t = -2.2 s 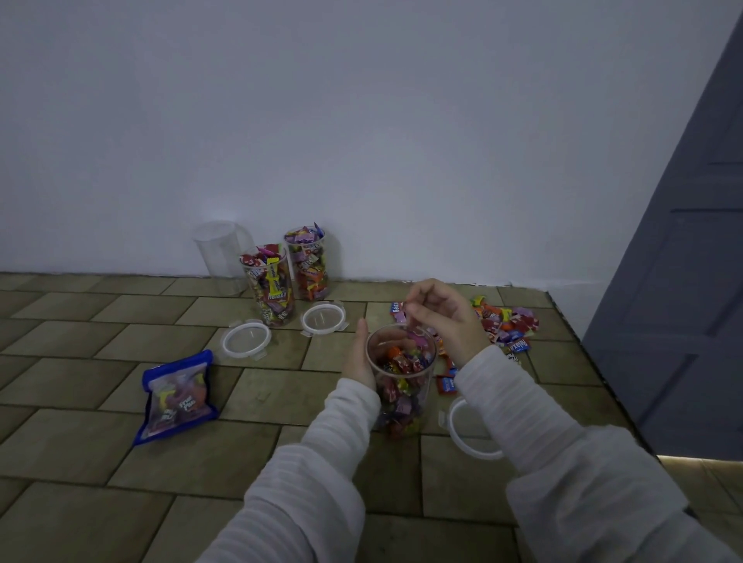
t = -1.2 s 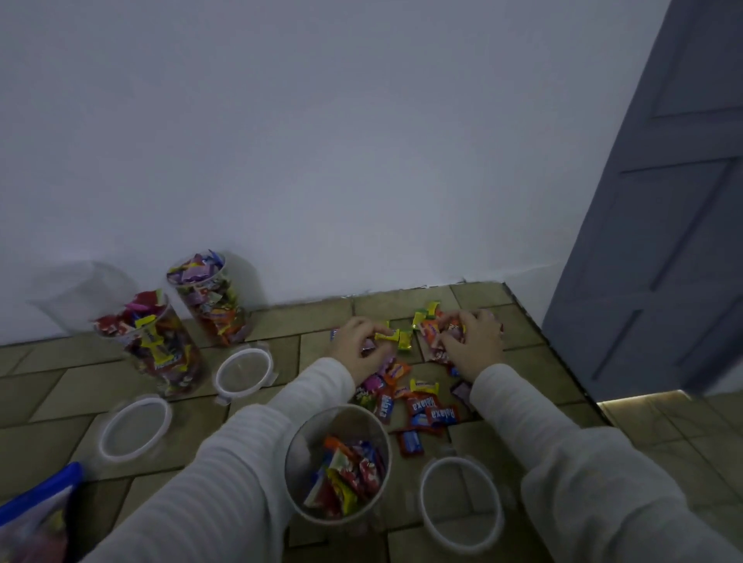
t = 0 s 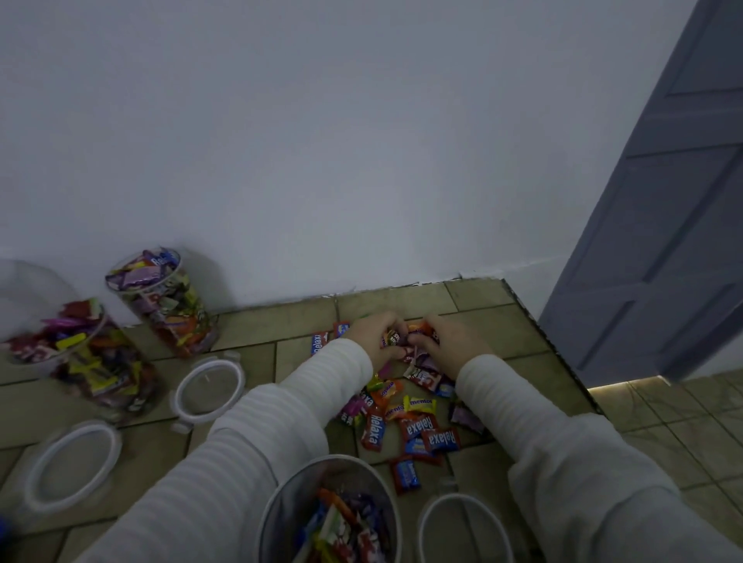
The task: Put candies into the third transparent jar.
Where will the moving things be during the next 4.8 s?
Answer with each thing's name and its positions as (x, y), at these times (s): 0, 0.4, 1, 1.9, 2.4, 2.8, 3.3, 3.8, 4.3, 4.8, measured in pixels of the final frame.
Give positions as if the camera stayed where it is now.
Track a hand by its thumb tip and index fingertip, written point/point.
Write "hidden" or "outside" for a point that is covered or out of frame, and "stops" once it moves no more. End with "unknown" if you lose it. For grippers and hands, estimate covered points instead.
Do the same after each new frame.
transparent jar with candies: (333, 522) (333, 522) (333, 522) (333, 522) (333, 522) (333, 522) (333, 522) (333, 522) (346, 530) (343, 527)
handful of candies with green wrapper: (392, 338) (361, 324) (296, 332) (248, 394) (249, 452) (262, 447) (256, 471) hidden hidden hidden
handful of candies with orange wrapper: (423, 332) (416, 316) (399, 308) (369, 400) (364, 413) (366, 407) (367, 412) (368, 414) (354, 428) (337, 465)
left hand: (403, 346)/(405, 333) (370, 330)/(374, 321) (323, 342)/(305, 335) (287, 381)/(246, 356) (295, 436)/(273, 405) (300, 423)/(278, 414) (292, 439)/(289, 440) (278, 456)/(299, 438) (250, 470)/(365, 519) (257, 460)/(355, 503)
right hand: (409, 334)/(426, 338) (404, 306)/(411, 313) (390, 293)/(390, 319) (375, 328)/(352, 368) (379, 343)/(349, 380) (385, 342)/(353, 370) (385, 345)/(354, 376) (386, 346)/(354, 381) (365, 349)/(339, 389) (342, 392)/(326, 428)

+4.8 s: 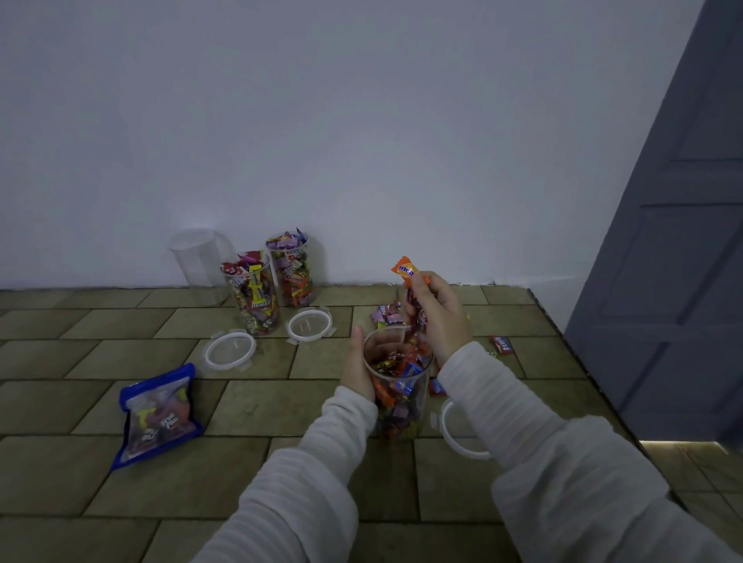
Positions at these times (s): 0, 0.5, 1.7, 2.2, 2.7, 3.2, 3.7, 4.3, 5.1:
handful of candies with orange wrapper: (412, 290) (404, 320) (395, 364) hidden hidden hidden hidden hidden hidden
handful of candies with blue wrapper: hidden hidden hidden hidden hidden hidden (430, 353) (411, 354) (353, 291)
handful of yellow and purple candies: hidden hidden hidden hidden (454, 360) (454, 360) (456, 350) (443, 348) (445, 270)
right hand: (414, 275)/(404, 291) (396, 321)/(396, 326) (398, 362)/(382, 347) unknown

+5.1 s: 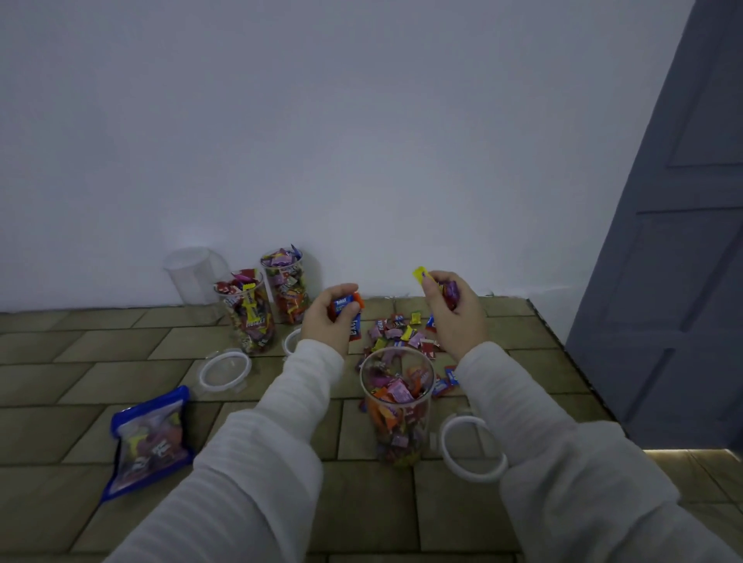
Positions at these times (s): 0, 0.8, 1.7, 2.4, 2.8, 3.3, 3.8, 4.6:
transparent jar with candies: (398, 406) (398, 406) (398, 406) (384, 395) stops
handful of candies with blue wrapper: (347, 310) (362, 328) hidden hidden hidden hidden hidden hidden
handful of yellow and purple candies: (439, 288) (435, 301) (436, 303) (404, 302) (393, 302) (402, 312) (377, 363) hidden
left hand: (355, 303)/(357, 288) (372, 317)/(370, 305) (352, 336)/(403, 350) (340, 329)/(388, 346) (342, 329)/(389, 344) (339, 331)/(384, 346) (341, 329)/(391, 337) (342, 332)/(379, 347)
right hand: (423, 275)/(422, 280) (429, 278)/(421, 285) (429, 279)/(423, 285) (394, 279)/(392, 285) (380, 298)/(381, 301) (388, 328)/(379, 318) (376, 342)/(364, 323) (369, 374)/(359, 355)

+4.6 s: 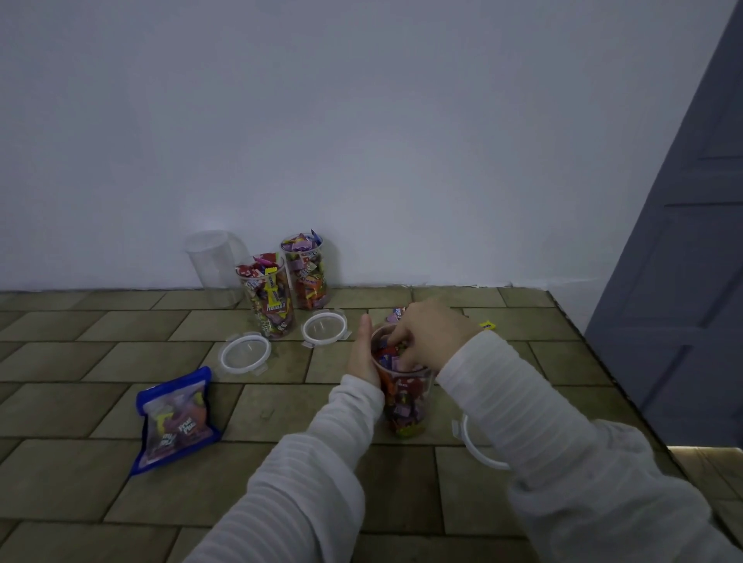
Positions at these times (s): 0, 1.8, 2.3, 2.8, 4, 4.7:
handful of orange, red and blue candies: hidden hidden hidden (440, 346) (434, 301) (432, 338)

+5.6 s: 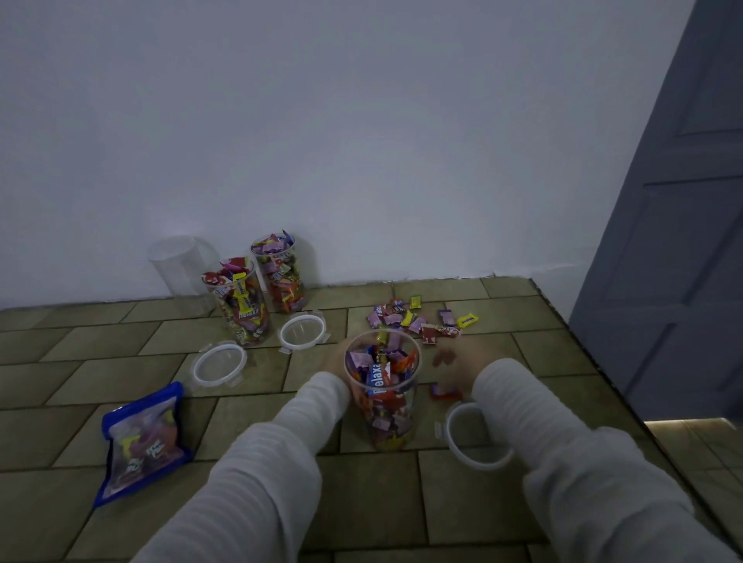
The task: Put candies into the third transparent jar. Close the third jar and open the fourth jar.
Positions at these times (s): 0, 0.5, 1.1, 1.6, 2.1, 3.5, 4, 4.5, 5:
transparent jar with candies: (385, 389) (385, 389) (385, 389) (385, 389) (385, 389) (383, 392) (385, 391) (333, 374) (128, 323)
round clear lid with white rim: (478, 435) (478, 435) (478, 435) (478, 435) (478, 435) (478, 435) (480, 434) (417, 407) (213, 370)
handful of candies with yellow wrapper: hidden hidden (364, 328) (354, 294) (374, 318) (372, 365) hidden hidden hidden
handful of red and blue candies: hidden (426, 347) (428, 326) (414, 292) (410, 303) (380, 367) hidden hidden hidden
right hand: (439, 389)/(434, 362) (424, 347)/(417, 326) (421, 329)/(417, 320) (399, 292)/(402, 269) (399, 299)/(406, 281) (397, 367)/(380, 339) (483, 407)/(472, 387) (434, 376)/(427, 362) (234, 354)/(239, 342)

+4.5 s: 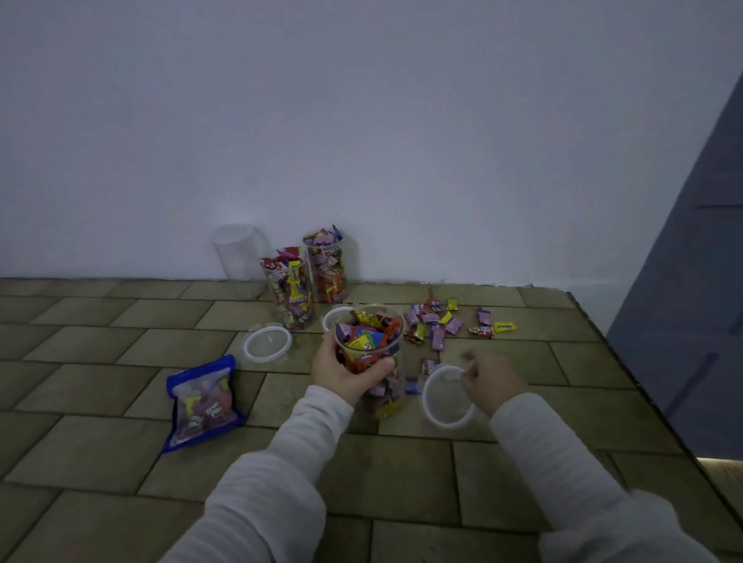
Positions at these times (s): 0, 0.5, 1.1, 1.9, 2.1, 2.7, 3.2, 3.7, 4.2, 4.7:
transparent jar with candies: (373, 359) (195, 295) (190, 270) (217, 291) stops
round clear lid with white rim: (449, 397) (264, 345) (189, 348) stops
empty transparent jar with lid: (240, 259) (240, 259) (240, 259) (240, 259) (231, 248) (208, 226) (196, 193) (335, 284) (386, 339) (384, 378)
left hand: (396, 366)/(361, 325) (224, 291)/(183, 272) (208, 269)/(175, 252) (157, 246)/(175, 249) (201, 260)/(196, 251) (185, 231)/(170, 209) (189, 190)/(142, 152) (340, 276)/(315, 242) (405, 355)/(372, 290) (405, 400)/(379, 332)
right hand: (466, 371)/(459, 358) (281, 333)/(286, 323) (211, 335)/(213, 332) (206, 269)/(214, 280) (225, 229)/(227, 227) (212, 217)/(206, 193) (168, 166)/(186, 135) (323, 258)/(333, 226) (414, 301)/(408, 290) (393, 325)/(390, 330)

